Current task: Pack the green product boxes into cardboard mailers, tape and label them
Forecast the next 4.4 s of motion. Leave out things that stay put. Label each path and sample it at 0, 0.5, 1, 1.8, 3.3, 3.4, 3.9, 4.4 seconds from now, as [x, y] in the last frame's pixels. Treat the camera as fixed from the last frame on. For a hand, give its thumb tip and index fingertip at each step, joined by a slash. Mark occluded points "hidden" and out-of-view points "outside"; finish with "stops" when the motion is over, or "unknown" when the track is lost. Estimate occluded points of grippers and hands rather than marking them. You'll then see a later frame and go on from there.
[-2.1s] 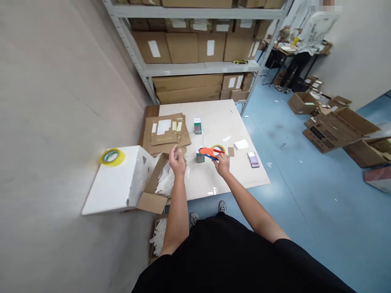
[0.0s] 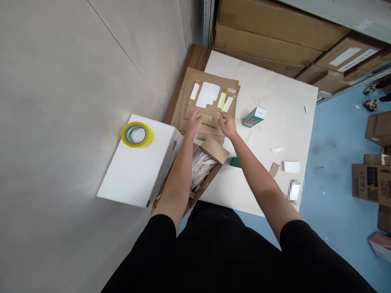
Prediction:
small cardboard mailer box: [211, 99] [210, 99] [212, 98] [228, 92] [270, 187] [271, 189] [270, 198] [265, 200]
right hand: [216, 119]/[218, 110] [213, 131]/[212, 122] [212, 130]/[212, 123] [224, 113]/[221, 114] [253, 206]/[258, 194] [258, 205]/[260, 197] [278, 217]/[275, 210] [274, 210]/[274, 200]

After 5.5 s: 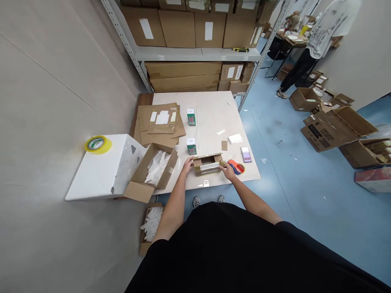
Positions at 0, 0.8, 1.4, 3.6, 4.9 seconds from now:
orange and blue tape dispenser: [236, 167] [236, 167] [236, 167] [236, 156] [218, 167]
right hand: [220, 167]/[220, 164] [219, 168]/[223, 160] [217, 172]/[222, 163] [235, 163]/[235, 154] [218, 175]/[217, 171]

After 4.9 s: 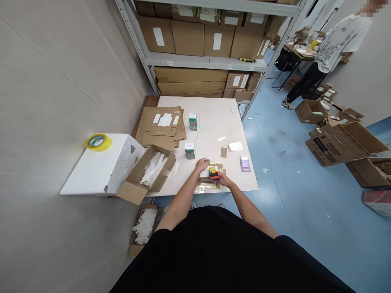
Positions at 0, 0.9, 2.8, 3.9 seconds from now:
left hand: [211, 162]/[210, 163] [211, 159]/[213, 155] [198, 171]/[198, 167] [200, 177]/[199, 164]
right hand: [213, 182]/[213, 178] [216, 182]/[212, 177] [209, 170]/[214, 170] [209, 169]/[214, 167]

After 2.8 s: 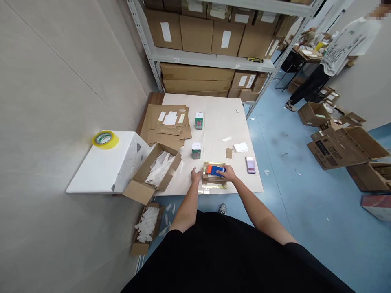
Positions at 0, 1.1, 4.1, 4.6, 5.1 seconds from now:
orange and blue tape dispenser: [215, 170] [218, 169] [248, 178] stops
small cardboard mailer box: [213, 176] [215, 176] [219, 166] [218, 170] [221, 162]
left hand: [204, 171]/[203, 167] [206, 177]/[205, 164] [209, 160]/[206, 159] [210, 177]/[205, 168] [212, 177]/[205, 164]
right hand: [217, 171]/[221, 171] [216, 169]/[221, 167] [231, 168]/[231, 173] [227, 178]/[232, 169] unknown

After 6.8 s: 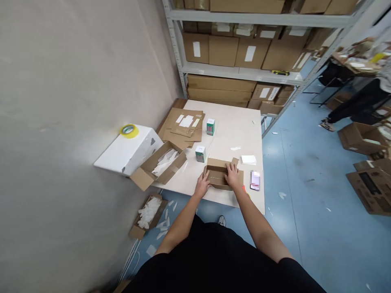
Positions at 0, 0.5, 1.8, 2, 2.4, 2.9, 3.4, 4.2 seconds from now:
small cardboard mailer box: [220, 174] [205, 183] [168, 185] [169, 184] [178, 182] [211, 174] [225, 177] [217, 170]
small piece of white packing paper: hidden hidden hidden [174, 160] [174, 157] [208, 172] [222, 177] [219, 173]
left hand: [210, 185]/[211, 185] [199, 197]/[198, 194] [169, 200]/[168, 198] [169, 200]/[168, 198] [178, 198]/[177, 197] [205, 190]/[203, 187] [214, 185]/[214, 183] [195, 151]/[196, 147]
right hand: [226, 174]/[226, 165] [211, 172]/[208, 169] [175, 167]/[174, 167] [173, 163]/[172, 164] [175, 158]/[174, 159] [210, 183]/[209, 180] [226, 176]/[225, 171] unknown

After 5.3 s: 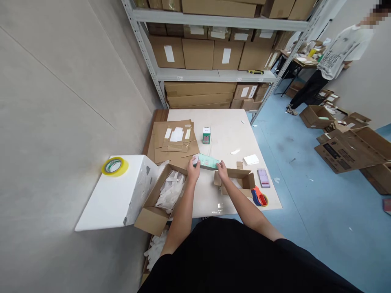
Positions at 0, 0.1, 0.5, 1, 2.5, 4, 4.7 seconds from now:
small cardboard mailer box: [236, 181] [236, 181] [236, 181] [239, 180] [187, 218] [186, 215] [208, 201]
green product box: [208, 162] [210, 162] [234, 173] [236, 180] [188, 219] [186, 215] [209, 202]
long sheet of white packing paper: hidden hidden hidden hidden [171, 193] [170, 187] [199, 178]
left hand: [198, 161]/[195, 156] [200, 162]/[196, 157] [222, 172]/[220, 167] [232, 193]/[226, 182] [190, 235]/[190, 234] [189, 232]/[191, 230] [208, 217]/[208, 215]
right hand: [217, 163]/[219, 159] [221, 163]/[220, 159] [247, 174]/[248, 169] [258, 182]/[258, 173] [181, 194]/[176, 188] [179, 181]/[177, 180] [229, 170]/[225, 167]

